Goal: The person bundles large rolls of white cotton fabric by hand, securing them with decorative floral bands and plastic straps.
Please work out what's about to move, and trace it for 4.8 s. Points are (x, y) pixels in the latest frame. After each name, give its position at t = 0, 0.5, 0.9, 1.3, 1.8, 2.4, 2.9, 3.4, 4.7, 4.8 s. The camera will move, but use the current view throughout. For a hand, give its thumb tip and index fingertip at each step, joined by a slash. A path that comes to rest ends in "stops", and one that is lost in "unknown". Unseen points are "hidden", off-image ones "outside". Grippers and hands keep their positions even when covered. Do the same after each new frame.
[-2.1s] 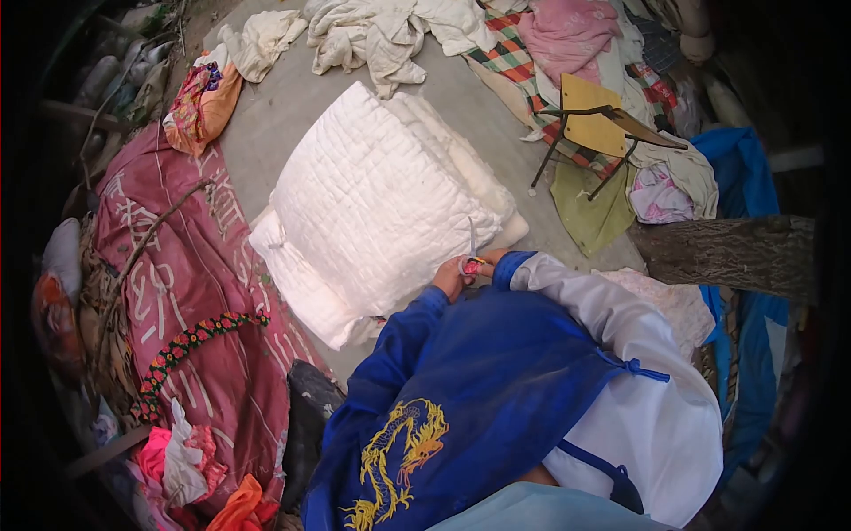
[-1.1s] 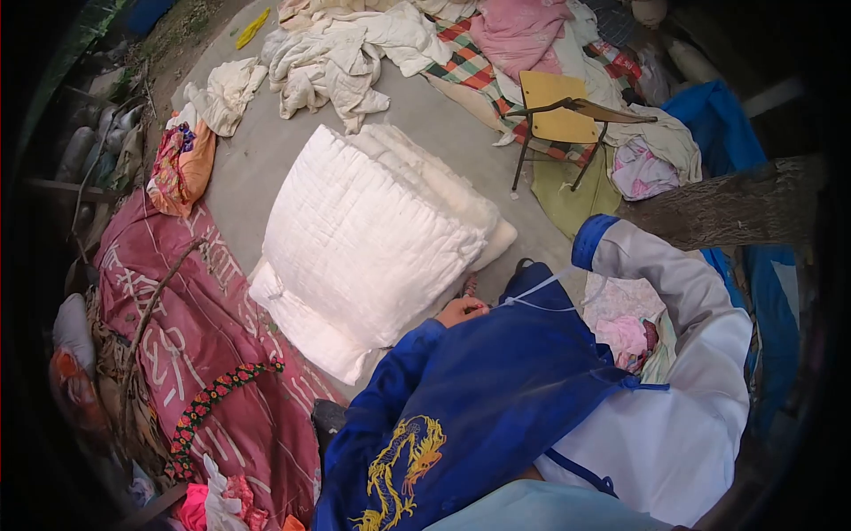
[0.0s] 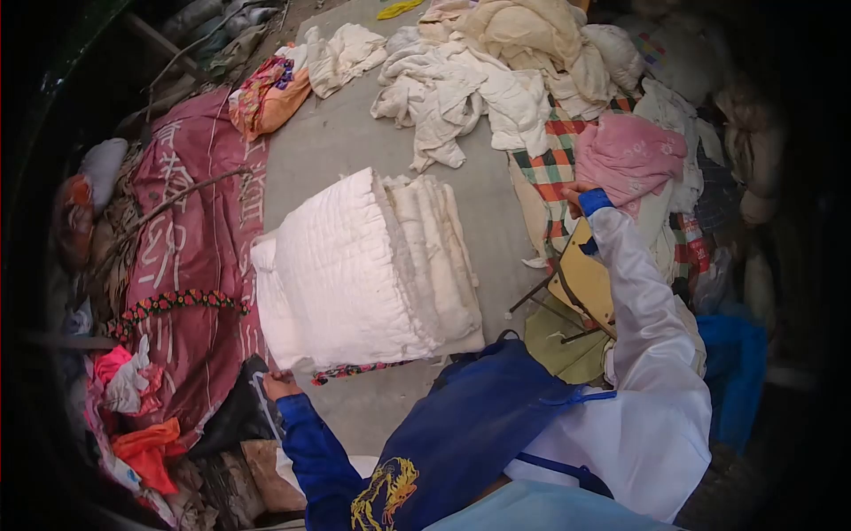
folded white cotton bundle: (362, 272) (362, 272) (362, 272) (362, 272) (308, 235) (350, 269) (370, 262) (331, 190) (356, 189) (356, 189)
floral fabric band: (356, 370) (318, 355) (318, 303) (321, 249) (296, 258) (317, 284) (415, 284) (374, 259) (411, 184) (409, 184)
translucent white plastic strap: (263, 402) (236, 340) (222, 209) (325, 180) (294, 184) (287, 218) (413, 215) (390, 211) (374, 182) (380, 176)
left hand: (265, 372)/(270, 375) (239, 335)/(245, 332) (260, 231)/(265, 233) (329, 241)/(324, 253) (388, 227)/(356, 231) (423, 246)/(415, 249) (464, 252)/(456, 252) (376, 189)/(368, 183) (379, 187)/(381, 190) (378, 184)/(381, 188)
right hand: (563, 190)/(562, 194) (399, 270)/(402, 272) (315, 280)/(309, 275) (321, 202)/(325, 216) (291, 205)/(298, 219) (278, 215)/(287, 225) (392, 191)/(396, 194) (390, 194)/(392, 199) (410, 180)/(414, 182) (409, 181)/(412, 184)

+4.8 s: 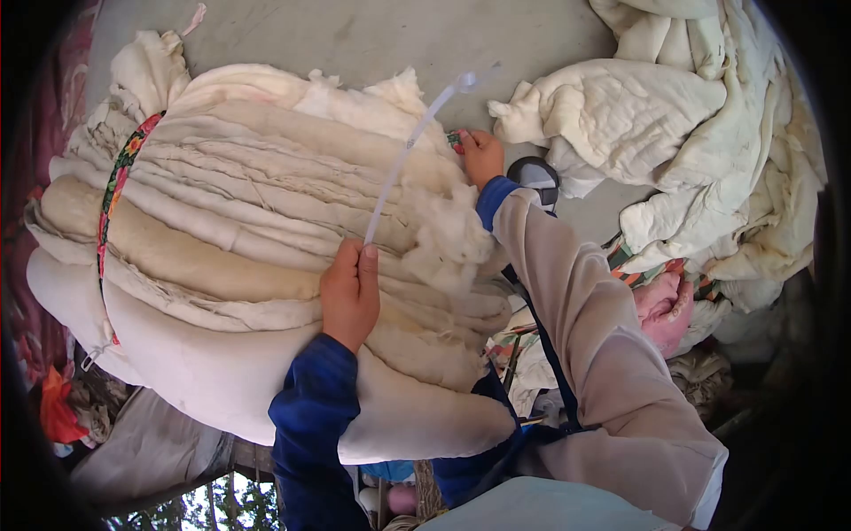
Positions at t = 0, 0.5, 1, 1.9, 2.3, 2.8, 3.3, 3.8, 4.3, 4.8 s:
folded white cotton bundle: (273, 252) (273, 252) (273, 252) (241, 270) (240, 282) (248, 270) stops
floral fabric band: (455, 139) (451, 139) (471, 162) (495, 267) (410, 355) (394, 395) outside (324, 472) (396, 346) (393, 335)
translucent white plastic strap: (399, 162) (418, 110) (441, 173) hidden hidden (519, 527) (497, 471) (472, 406) (448, 342) (397, 339)
left hand: (368, 251)/(368, 262) (405, 122)/(398, 132) (428, 183)/(418, 188) (438, 257)/(427, 250) (439, 243)/(432, 235) (489, 527)/(485, 521) (435, 323)/(434, 295) (426, 308)/(412, 302) (387, 380)/(371, 366) (381, 394)/(370, 392)
right hand: (462, 134)/(462, 141) (451, 128)/(441, 131) (481, 137)/(474, 144) (566, 237)/(584, 277) (467, 406)/(485, 420) (379, 384)/(390, 383) (382, 407)/(385, 388) (385, 412)/(362, 400) (449, 349)/(441, 364) (398, 359)/(381, 363)

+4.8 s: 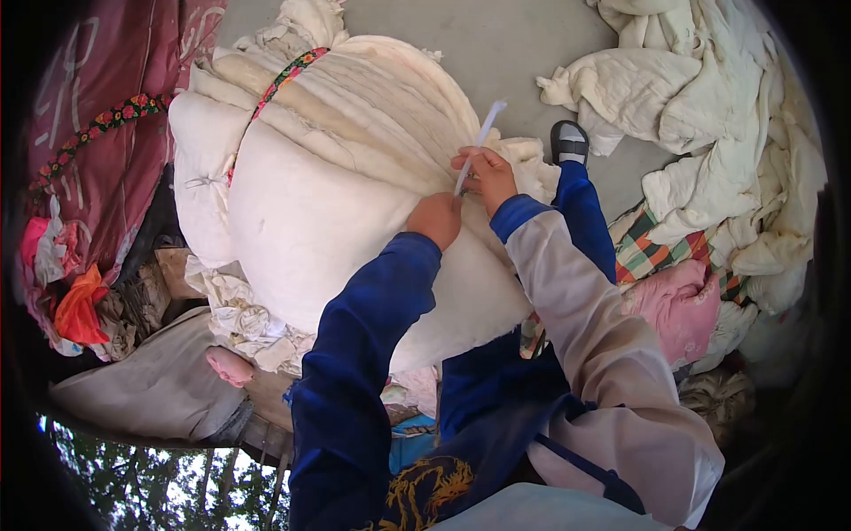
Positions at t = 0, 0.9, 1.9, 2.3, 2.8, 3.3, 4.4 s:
floral fabric band: (469, 171) (466, 164) (476, 178) (475, 175) (469, 167) (477, 179) (482, 157)
translucent white plastic strap: (476, 149) hidden (501, 188) (472, 176) (440, 176) (479, 229) (479, 181)
left hand: (459, 200)/(448, 209) (453, 180)/(449, 185) (471, 209)/(457, 214) (460, 202)/(447, 207) (450, 185)/(454, 198) (469, 209)/(461, 213) (469, 202)/(462, 211)
right hand: (477, 150)/(466, 160) (411, 351)/(392, 333) (512, 184)/(520, 177) (491, 152)/(483, 144) (445, 172)/(436, 184) (486, 192)/(474, 195) (485, 177)/(475, 170)

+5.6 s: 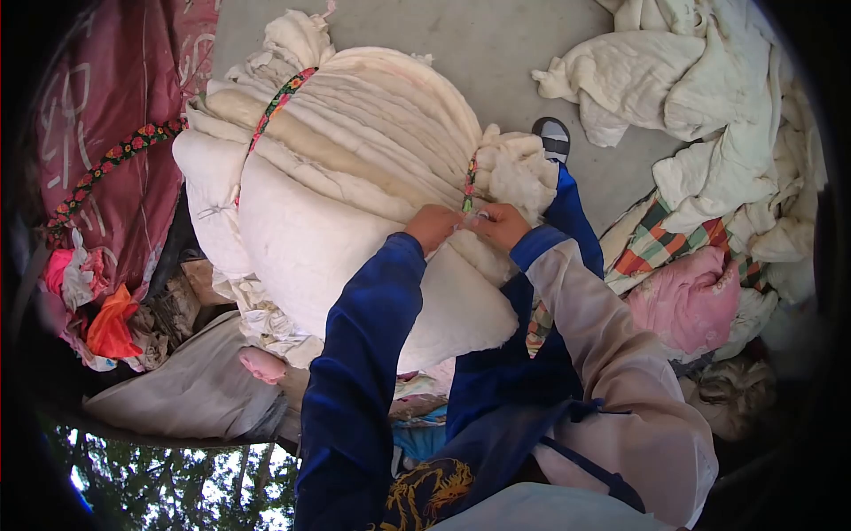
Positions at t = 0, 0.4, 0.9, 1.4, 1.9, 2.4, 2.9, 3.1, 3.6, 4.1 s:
floral fabric band: (469, 183) (467, 181) (466, 173) (472, 178) (467, 194) (468, 180) (483, 173) (486, 163) (480, 162) (455, 157)
translucent white plastic strap: (468, 220) (472, 212) (471, 203) (471, 207) (446, 225) (481, 182) (488, 184) (490, 178) (454, 167) (418, 169)
left hand: (461, 213)/(460, 227) (459, 210)/(460, 221) (451, 207)/(455, 219) (463, 214)/(459, 208) (440, 247)/(436, 240) (464, 211)/(453, 210) (487, 177)/(492, 204) (497, 172)/(496, 200) (467, 198)/(451, 209) (411, 182)/(408, 196)
right hand: (472, 225)/(473, 225) (494, 201)/(489, 196) (462, 203)/(460, 210) (482, 177)/(480, 182) (487, 160)/(490, 168) (510, 142)/(504, 158) (522, 144)/(525, 156) (526, 127)/(527, 137) (500, 117)/(503, 121) (499, 90)/(496, 107)

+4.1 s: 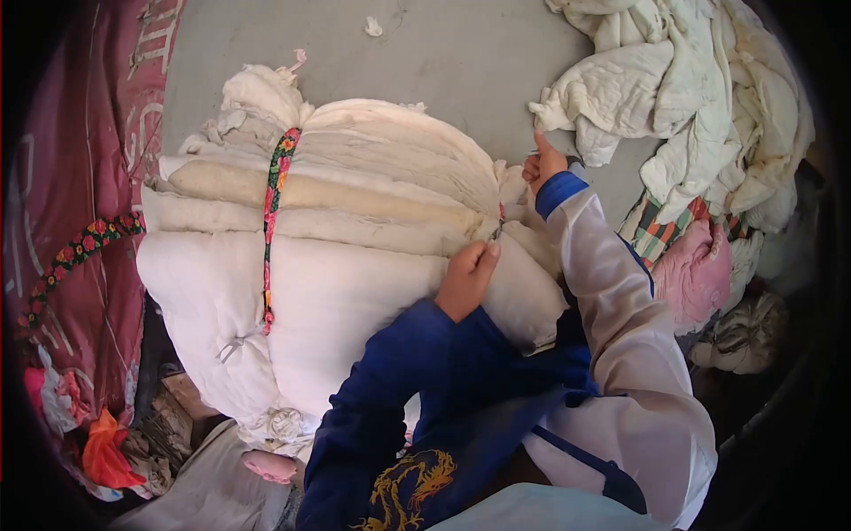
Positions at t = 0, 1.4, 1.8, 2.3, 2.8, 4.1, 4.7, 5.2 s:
floral fabric band: (503, 212) (476, 142) (479, 140) (503, 185) (534, 223) (551, 154) (538, 161) (502, 170)
translucent white plastic strap: (496, 234) (488, 173) (497, 169) (539, 217) hidden (523, 199) (510, 208) (512, 216)
left hand: (495, 250)/(488, 267) (499, 182)/(490, 198) (500, 170)/(497, 189) (532, 201)/(531, 229) (578, 242)/(573, 265) (532, 203)/(517, 197) (510, 206)/(504, 210) (515, 212)/(506, 217)
right hand: (538, 132)/(537, 151) (499, 195)/(500, 185) (498, 191)/(496, 190) (519, 189)/(518, 197) (538, 230)/(544, 218) (520, 194)/(511, 199) (520, 202)/(525, 194) (520, 224)/(519, 220)

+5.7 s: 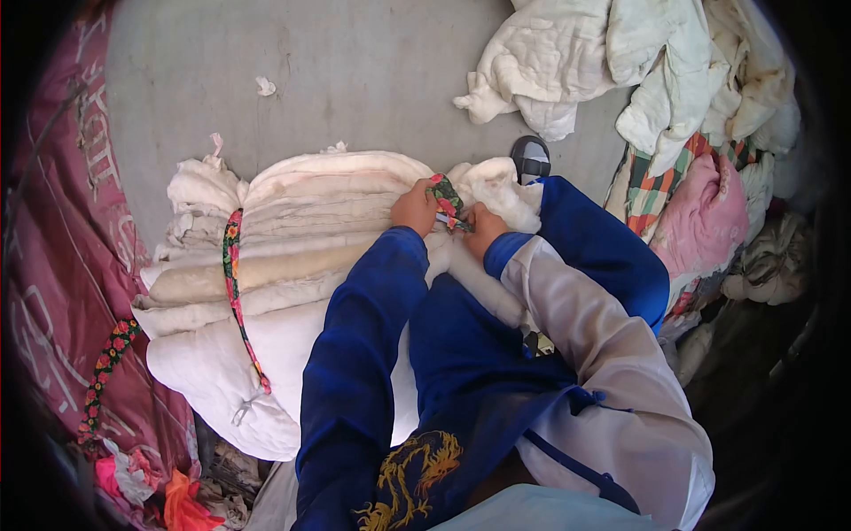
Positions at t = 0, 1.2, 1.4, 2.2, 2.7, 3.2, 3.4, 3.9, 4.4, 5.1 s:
translucent white plastic strap: (449, 220) (454, 229) (443, 226) (476, 214) (455, 223) (453, 221) (453, 218) (454, 225) stops
left hand: (435, 194)/(433, 187) (427, 175)/(424, 189) (421, 186)/(421, 205) (462, 236)/(462, 220) (455, 226)/(447, 225) (454, 224)/(445, 229) (457, 222)/(449, 229) (455, 233)/(450, 237) (453, 229)/(450, 229) (448, 211)/(448, 215)
right hand: (470, 230)/(469, 220) (458, 240)/(463, 240) (455, 214)/(464, 223) (467, 215)/(461, 222) (460, 225)/(465, 218) (460, 228)/(457, 208) (459, 227)/(455, 200) (461, 234)/(459, 223) (451, 247)/(447, 237) (460, 231)/(465, 220)

